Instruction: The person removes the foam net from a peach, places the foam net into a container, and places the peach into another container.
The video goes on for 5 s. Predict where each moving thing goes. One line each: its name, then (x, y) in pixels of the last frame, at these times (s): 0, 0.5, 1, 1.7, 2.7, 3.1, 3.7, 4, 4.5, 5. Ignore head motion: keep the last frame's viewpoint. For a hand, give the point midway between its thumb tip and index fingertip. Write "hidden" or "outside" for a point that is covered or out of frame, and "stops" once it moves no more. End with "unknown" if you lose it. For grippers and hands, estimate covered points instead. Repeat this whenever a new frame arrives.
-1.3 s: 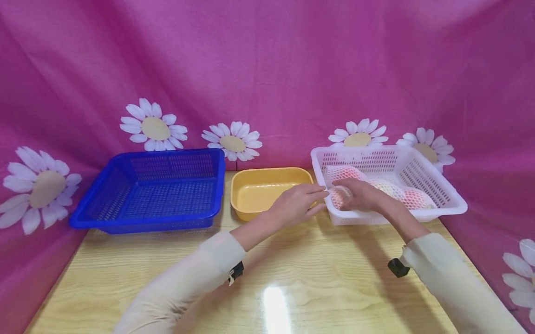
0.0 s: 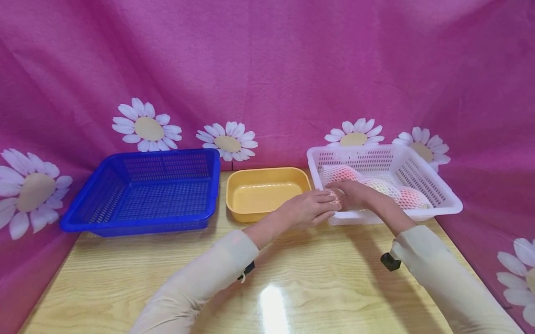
pink and yellow peach: (339, 198) (337, 197) (337, 191) (342, 179) (339, 171) (332, 172) (323, 177) (316, 181) (307, 189) (297, 202)
white foam net: (340, 198) (338, 197) (338, 191) (344, 179) (341, 171) (335, 172) (325, 177) (318, 181) (310, 189) (299, 202)
left hand: (337, 209) (336, 210) (336, 211) (337, 209) (336, 209) (331, 210) (311, 208) (300, 205) (288, 207) (278, 210)
right hand: (330, 196) (331, 198) (332, 193) (340, 178) (337, 173) (331, 173) (321, 177) (316, 181) (307, 190) (298, 201)

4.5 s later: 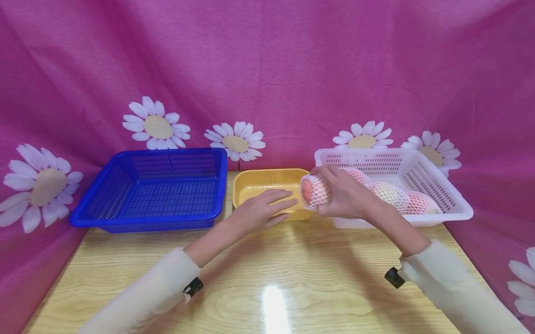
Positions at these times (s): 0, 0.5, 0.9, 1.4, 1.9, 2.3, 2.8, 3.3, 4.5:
pink and yellow peach: (315, 191) (305, 204) (299, 213) (295, 224) (291, 235) (289, 240) stops
white foam net: (318, 191) (307, 204) (301, 213) (296, 224) (292, 235) (291, 241) stops
left hand: (295, 208) (285, 211) (281, 214) (281, 219) (280, 223) (280, 225) (281, 229) (279, 230) (273, 232)
right hand: (315, 192) (306, 203) (302, 211) (297, 222) (293, 232) (292, 237) (291, 237) (288, 236) (295, 233)

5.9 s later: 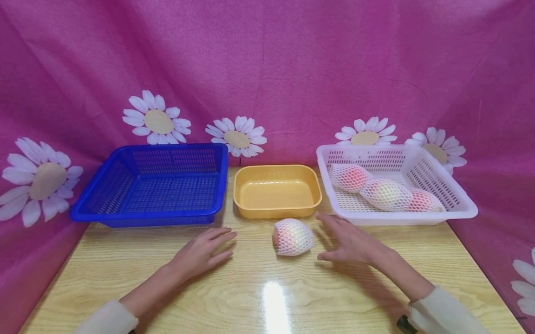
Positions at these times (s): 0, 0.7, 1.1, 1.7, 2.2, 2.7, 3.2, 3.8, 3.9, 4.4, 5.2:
pink and yellow peach: (292, 238) (292, 238) (292, 238) (292, 238) (289, 239) (288, 237) (287, 231) (290, 215) (290, 213) (290, 210) (281, 211)
white foam net: (293, 238) (293, 238) (293, 238) (293, 238) (290, 239) (288, 237) (288, 231) (290, 215) (290, 213) (291, 210) (285, 211)
left hand: (239, 240) (245, 239) (255, 238) (268, 239) (275, 238) (275, 235) (277, 229) (282, 217) (283, 215) stops
right hand: (318, 232) (313, 232) (304, 231) (294, 233) (287, 235) (286, 233) (285, 227) (289, 212) (289, 211) (289, 208) (282, 206)

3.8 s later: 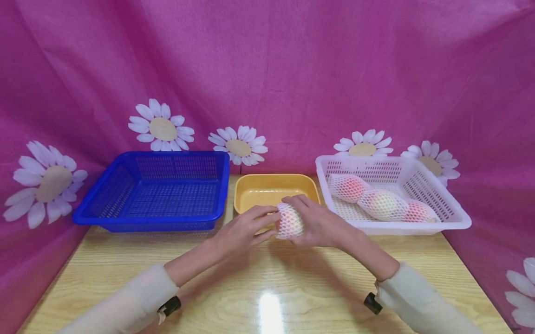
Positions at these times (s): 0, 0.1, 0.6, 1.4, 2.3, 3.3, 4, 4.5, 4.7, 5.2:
pink and yellow peach: (289, 222) (289, 220) (289, 217) (281, 217) (259, 202) (240, 196) (227, 198) (222, 199) (222, 199) (217, 194)
white foam net: (290, 222) (290, 220) (291, 217) (285, 217) (273, 199) (265, 192) (263, 192) (262, 200) (260, 204) (255, 205)
left hand: (282, 224) (283, 222) (285, 219) (284, 220) (265, 204) (244, 198) (233, 199) (228, 201) (227, 201) (223, 196)
right hand: (289, 219) (289, 217) (289, 214) (282, 212) (278, 195) (276, 187) (278, 188) (274, 196) (273, 203) (268, 207)

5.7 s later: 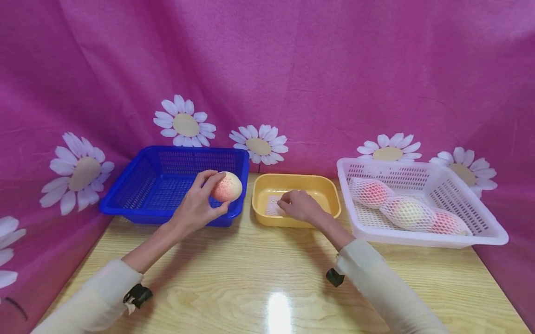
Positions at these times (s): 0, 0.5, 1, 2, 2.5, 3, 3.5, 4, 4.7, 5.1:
pink and yellow peach: (227, 187) (221, 186) (216, 182) (214, 187) (213, 192) (213, 197) (215, 198) stops
white foam net: (277, 206) (288, 203) stops
left hand: (233, 189) (227, 187) (223, 184) (222, 185) (220, 189) (220, 193) (221, 195) (226, 196) (229, 194) (229, 188)
right hand: (282, 204) (264, 195) (246, 198) (233, 206) stops

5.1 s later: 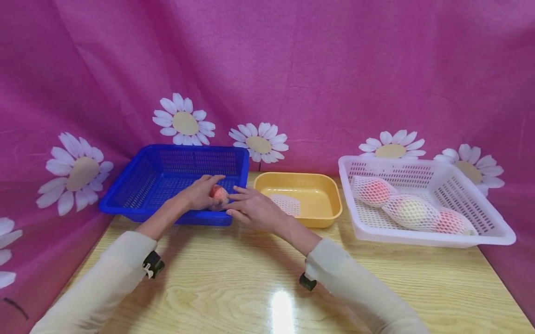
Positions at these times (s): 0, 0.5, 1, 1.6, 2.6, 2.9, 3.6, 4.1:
left hand: (229, 187) (235, 177) (254, 175) (276, 183) (315, 193) (325, 196) (345, 205) (358, 209)
right hand: (231, 208) (242, 199) (259, 192) (285, 189) (324, 190) (334, 192) (351, 191) (361, 191)

